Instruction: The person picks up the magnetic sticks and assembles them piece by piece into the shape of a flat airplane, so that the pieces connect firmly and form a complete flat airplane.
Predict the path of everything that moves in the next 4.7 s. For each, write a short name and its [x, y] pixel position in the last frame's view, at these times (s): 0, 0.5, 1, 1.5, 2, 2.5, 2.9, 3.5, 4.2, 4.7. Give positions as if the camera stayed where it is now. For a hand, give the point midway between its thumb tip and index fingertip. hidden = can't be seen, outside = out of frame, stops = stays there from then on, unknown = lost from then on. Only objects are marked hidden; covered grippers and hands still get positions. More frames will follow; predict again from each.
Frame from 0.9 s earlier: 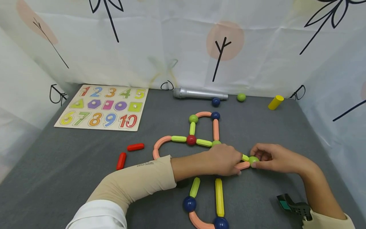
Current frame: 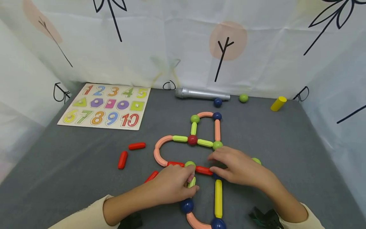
short red magnetic stick: [137, 146] [137, 146] [137, 146] [137, 147] [155, 134] [227, 144] [270, 151] [264, 157] stops
short red magnetic stick: [122, 160] [122, 160] [122, 160] [124, 162] [142, 150] [205, 153] [217, 150] [233, 145] [251, 145] [263, 145]
green magnetic ball: [256, 163] [256, 163] [255, 163] [251, 158] [249, 153] stops
left hand: [193, 187] [187, 183] [130, 149] [133, 150] [152, 140] [221, 145] [232, 145] [249, 142] [277, 147] [267, 148]
right hand: [210, 168] [197, 171] [241, 163] [241, 159] [228, 148] [225, 146] [266, 153] [261, 158] stops

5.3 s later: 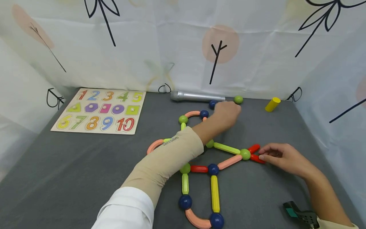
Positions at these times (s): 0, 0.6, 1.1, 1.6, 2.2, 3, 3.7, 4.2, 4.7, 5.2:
short red magnetic stick: [146, 186] [146, 186] [146, 186] [150, 184] [181, 164] [229, 155] [267, 148] [266, 153] stops
left hand: [234, 120] [217, 107] [164, 152] [144, 191] [179, 172] [228, 163] [249, 152] [253, 151] stops
right hand: [260, 157] [262, 155] [263, 154] [261, 155] [264, 154] [252, 157] [265, 147] [265, 153] [263, 134] [239, 105]

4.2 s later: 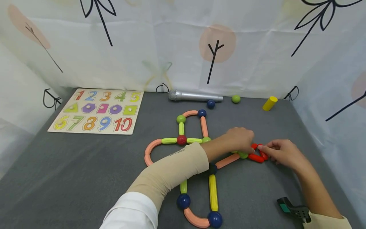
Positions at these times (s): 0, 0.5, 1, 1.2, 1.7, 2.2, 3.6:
green magnetic ball: [236, 99] [236, 99] [237, 102] [244, 110] [259, 140] stops
dark blue magnetic ball: [210, 104] [210, 104] [210, 104] [210, 104] [210, 104] [210, 104] [276, 164]
left hand: [251, 150] [251, 148] [252, 151] [251, 151] [252, 148] [241, 129] [258, 157]
right hand: [262, 152] [260, 133] [236, 105] [240, 112] [258, 137] [266, 135] [270, 161]

